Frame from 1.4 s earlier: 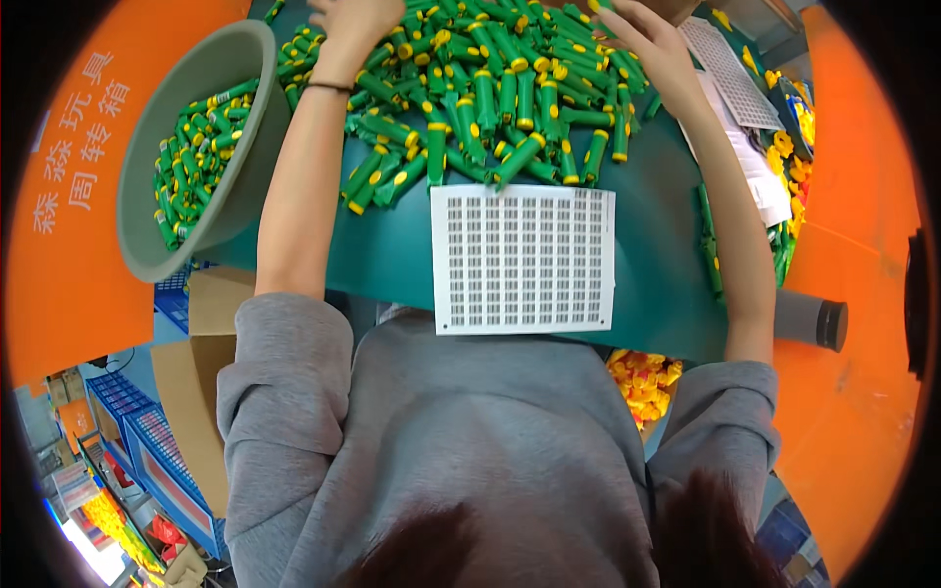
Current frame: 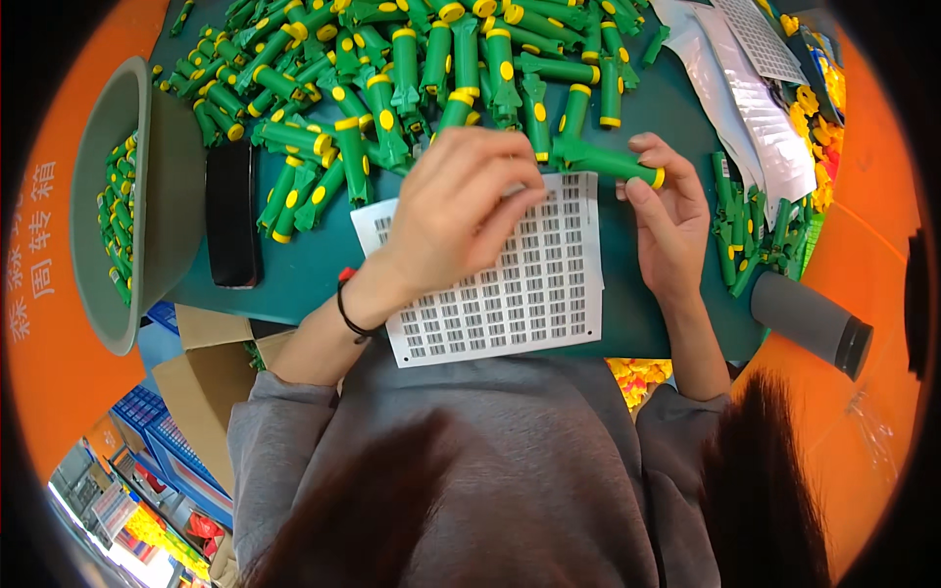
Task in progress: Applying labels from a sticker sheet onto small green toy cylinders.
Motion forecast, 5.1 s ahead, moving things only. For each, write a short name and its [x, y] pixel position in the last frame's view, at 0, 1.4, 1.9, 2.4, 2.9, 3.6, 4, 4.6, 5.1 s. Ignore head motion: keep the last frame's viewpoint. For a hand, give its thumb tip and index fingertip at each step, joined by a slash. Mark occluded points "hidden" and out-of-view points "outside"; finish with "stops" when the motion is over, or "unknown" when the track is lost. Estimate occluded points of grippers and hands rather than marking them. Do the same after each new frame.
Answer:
barcode sticker sheet: [493, 272] [476, 288] [477, 283] [473, 300] stops
green toy cylinder with yellow cap: [609, 162] [534, 250] hidden hidden hidden hidden hidden hidden hidden
green toy cylinder with yellow cap: [573, 115] [573, 115] [573, 115] [573, 115] [580, 123] [483, 323] [555, 229] [537, 208] [534, 201]
small barcode label: hidden hidden hidden hidden hidden [548, 79] [525, 86] [524, 120] [528, 130]
left hand: [527, 192]/[531, 179] [558, 264]/[543, 251] [312, 154]/[307, 119] [540, 221]/[543, 211] [528, 196]/[520, 147] [536, 188]/[500, 105] [546, 262]/[485, 107] [533, 233]/[484, 127] [497, 212]/[482, 143]
right hand: [633, 182]/[636, 147] [568, 270]/[571, 226] [594, 193]/[595, 193] [588, 205]/[587, 204] [607, 143]/[593, 116] [517, 377]/[483, 336] [607, 244]/[598, 200] [585, 235]/[585, 176] [566, 226]/[564, 176]

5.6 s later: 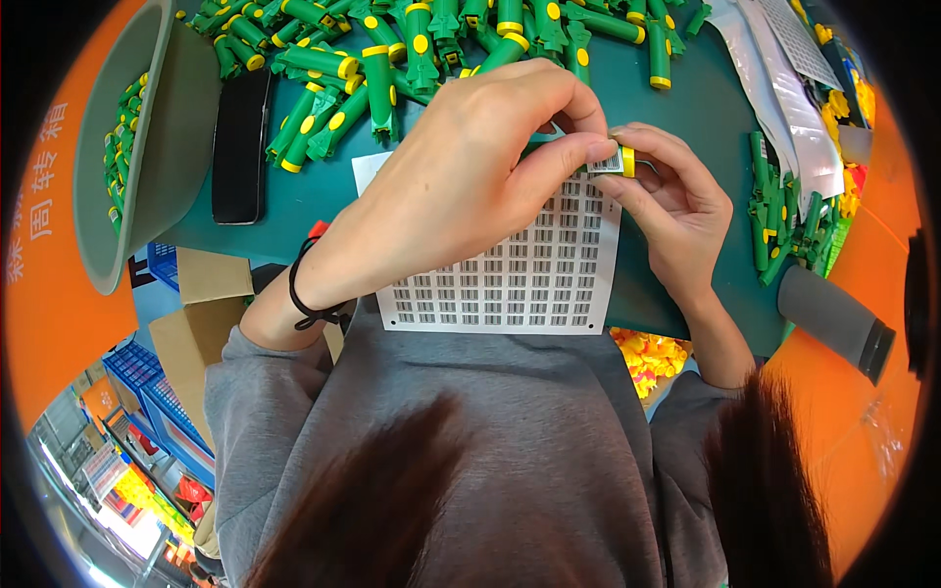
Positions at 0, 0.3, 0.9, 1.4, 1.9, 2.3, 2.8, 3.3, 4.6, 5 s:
barcode sticker sheet: [494, 247] [494, 247] [494, 247] [494, 247] [494, 247] [494, 247] [494, 247] [495, 239] [513, 270] [511, 257]
green toy cylinder with yellow cap: [579, 153] [580, 156] [580, 158] [588, 156] [585, 151] [578, 137] outside [121, 96] hidden hidden
small barcode label: [606, 162] [603, 159] [608, 163] [610, 155] [613, 148] [612, 142] outside [126, 90] hidden hidden
left hand: [586, 153]/[581, 132] [590, 148]/[581, 126] [593, 153]/[582, 129] [625, 153]/[609, 173] [606, 126]/[604, 145] [552, 159]/[573, 115] [261, 62]/[225, 25] [416, 210]/[382, 160] [428, 221]/[426, 189] [426, 191]/[414, 174]
right hand: [605, 188]/[615, 131] [605, 188]/[615, 131] [606, 190]/[616, 136] [613, 190]/[628, 135] [612, 180]/[631, 124] [614, 173]/[628, 131] [665, 160]/[651, 128] [633, 189]/[653, 145] [622, 222]/[624, 198] [619, 197]/[622, 182]

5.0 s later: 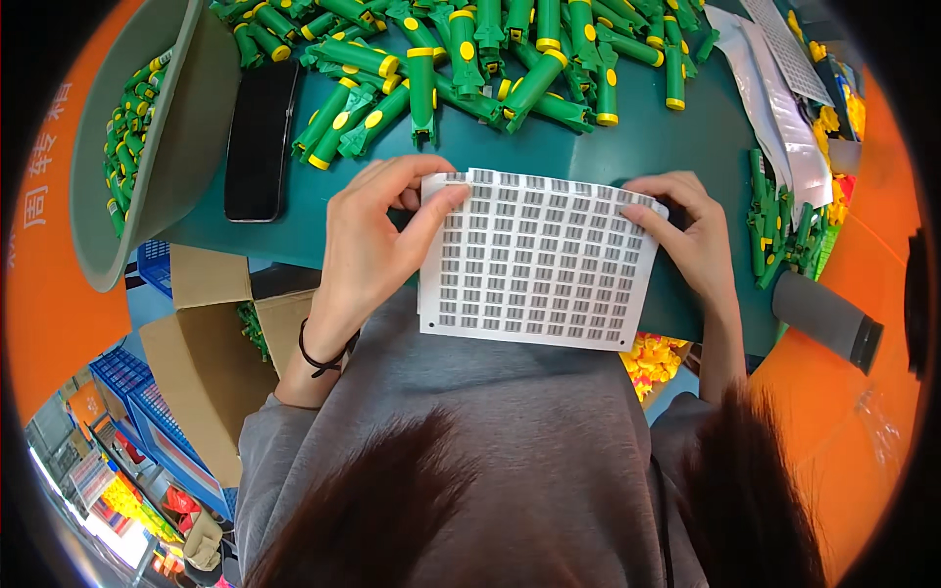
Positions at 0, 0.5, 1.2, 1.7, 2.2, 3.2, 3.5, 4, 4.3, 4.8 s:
barcode sticker sheet: [535, 262] [531, 257] [527, 257] [533, 256] [539, 252] [539, 260] [539, 260] [539, 260] [539, 260] [531, 243]
green toy cylinder with yellow cap: [534, 87] [534, 87] [534, 87] [534, 87] [573, 93] [548, 179] [540, 178] [536, 178] [544, 177] [90, 134]
small barcode label: hidden hidden hidden hidden [465, 177] [546, 189] [559, 187] [562, 186] [567, 184] [81, 146]
left hand: [456, 195]/[444, 177] [446, 197]/[441, 173] [458, 189]/[453, 168] [447, 189]/[443, 174] [450, 176]/[444, 171] [509, 189]/[504, 177] [533, 190]/[529, 181] [535, 186]/[526, 176] [540, 187]/[523, 171] [84, 160]/[95, 139]
right hand: [633, 207]/[636, 193] [642, 217]/[641, 184] [554, 207]/[543, 175] [529, 193]/[506, 163] [571, 98]/[549, 61] [553, 213]/[551, 162] [555, 215]/[558, 163] [555, 212]/[558, 158] [560, 210]/[561, 159] [572, 185]/[571, 136]

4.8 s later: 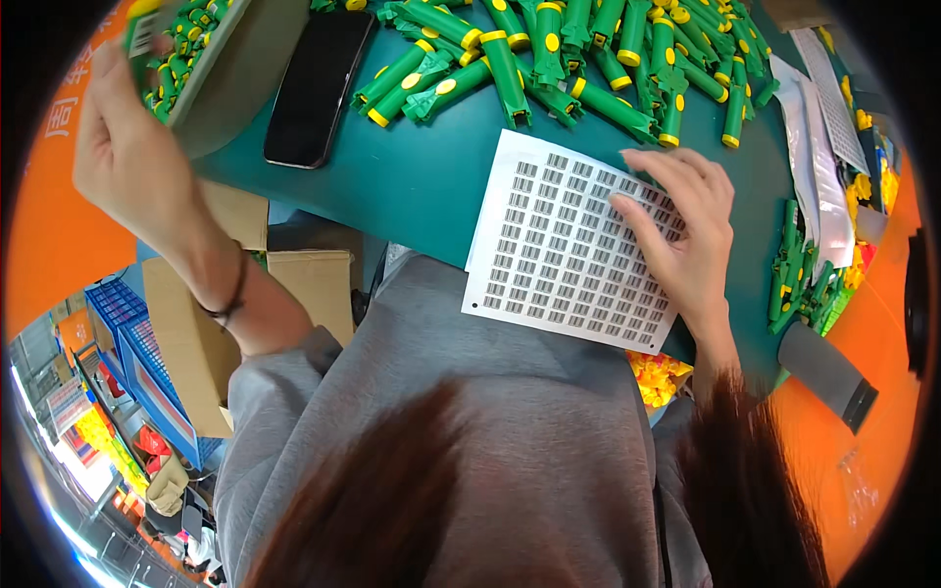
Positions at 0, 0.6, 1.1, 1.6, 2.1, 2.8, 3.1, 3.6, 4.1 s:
barcode sticker sheet: [579, 244] [587, 247] [594, 243] [594, 260] [594, 260] [594, 260] [594, 260] [594, 260] [587, 245]
green toy cylinder with yellow cap: [672, 115] [672, 115] [695, 126] [664, 154] [626, 183] [626, 186] [642, 190] [567, 80] hidden
green toy cylinder with yellow cap: [612, 107] [612, 107] [612, 107] [612, 107] [612, 107] [612, 107] [612, 107] [612, 107] [650, 92]
small barcode label: hidden hidden [562, 156] [584, 135] [659, 194] [656, 194] [662, 194] hidden hidden
left hand: [142, 46]/[159, 30] [548, 173]/[550, 159] [533, 154]/[542, 139] [566, 129]/[571, 114] [628, 187]/[628, 171] [637, 184]/[632, 167] [657, 157]/[646, 140] [498, 80]/[502, 82] [556, 174]/[577, 144]
right hand: [630, 198]/[641, 152] [640, 168]/[651, 149] [679, 155]/[690, 122] [683, 189]/[692, 146] [644, 218]/[657, 165] [645, 214]/[658, 161] [655, 223]/[667, 164] [643, 201]/[664, 146] [644, 128]/[653, 91]

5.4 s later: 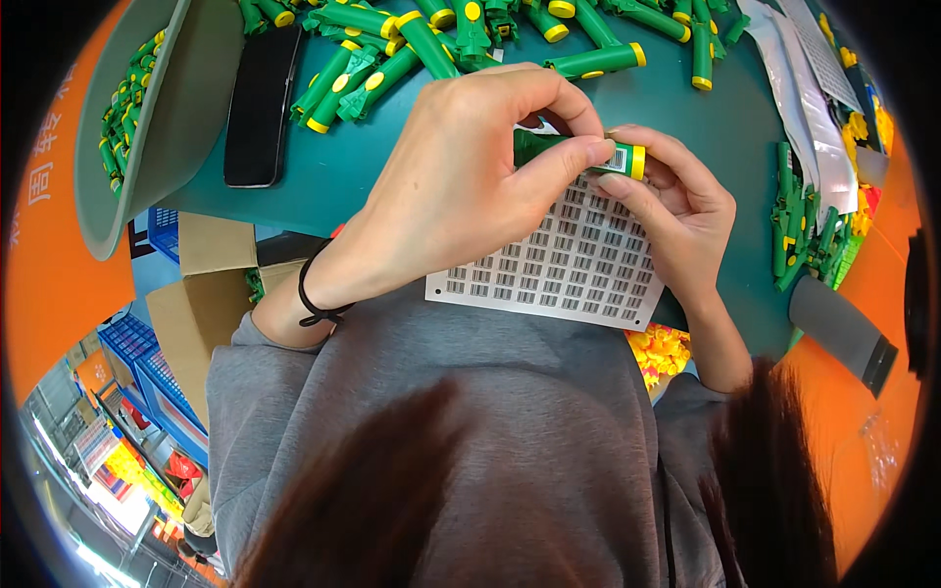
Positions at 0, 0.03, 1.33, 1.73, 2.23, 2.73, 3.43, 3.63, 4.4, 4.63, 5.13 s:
green toy cylinder with yellow cap: [595, 62] [595, 62] [601, 112] [584, 138] [597, 143] [82, 107] hidden hidden hidden hidden hidden
green toy cylinder with yellow cap: [701, 56] [701, 56] [701, 56] [701, 56] [701, 56] [701, 56] [677, 118] [650, 127] [627, 170] [627, 167] [70, 132]
small barcode label: hidden hidden hidden hidden hidden hidden [585, 158] [577, 111] [661, 181] [661, 177] hidden
left hand: [582, 153]/[575, 134] [582, 152]/[574, 133] [552, 187]/[554, 169] [589, 143]/[581, 125] [609, 143]/[598, 122] unknown
right hand: [607, 182]/[613, 125] [607, 181]/[613, 125] [632, 148]/[646, 97] [614, 178]/[630, 123] [624, 178]/[634, 128] [652, 70]/[648, 41] [688, 127]/[667, 95] [672, 145]/[666, 103] [632, 200]/[653, 147] [633, 200]/[651, 148] [708, 64]/[731, 49]

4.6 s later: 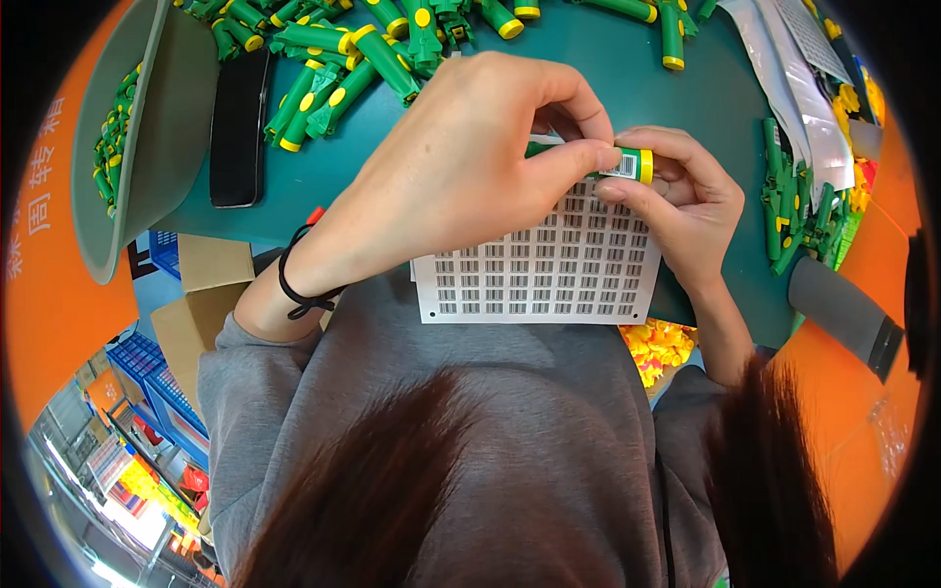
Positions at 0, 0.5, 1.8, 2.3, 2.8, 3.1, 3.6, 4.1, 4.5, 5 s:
green toy cylinder with yellow cap: [591, 159] [62, 174] hidden hidden hidden hidden hidden hidden hidden hidden
green toy cylinder with yellow cap: [672, 34] [672, 34] [584, 144] [583, 152] [62, 172] hidden hidden hidden hidden hidden
green toy cylinder with yellow cap: [623, 6] [623, 6] [623, 6] [623, 6] [623, 6] [635, 7] [612, 98] [608, 138] [613, 138] [203, 28]
left hand: [605, 162]/[588, 139] [55, 167]/[78, 130] [600, 152]/[586, 133] [611, 147]/[592, 126] unknown
right hand: [602, 191]/[617, 136] [677, 44]/[701, 26] [613, 177]/[625, 119] [611, 184]/[626, 125] [646, 25]/outside [655, 39]/[663, 10] [643, 131]/[642, 88] [633, 167]/[644, 113] [638, 167]/[652, 114] [694, 63]/[695, 41]

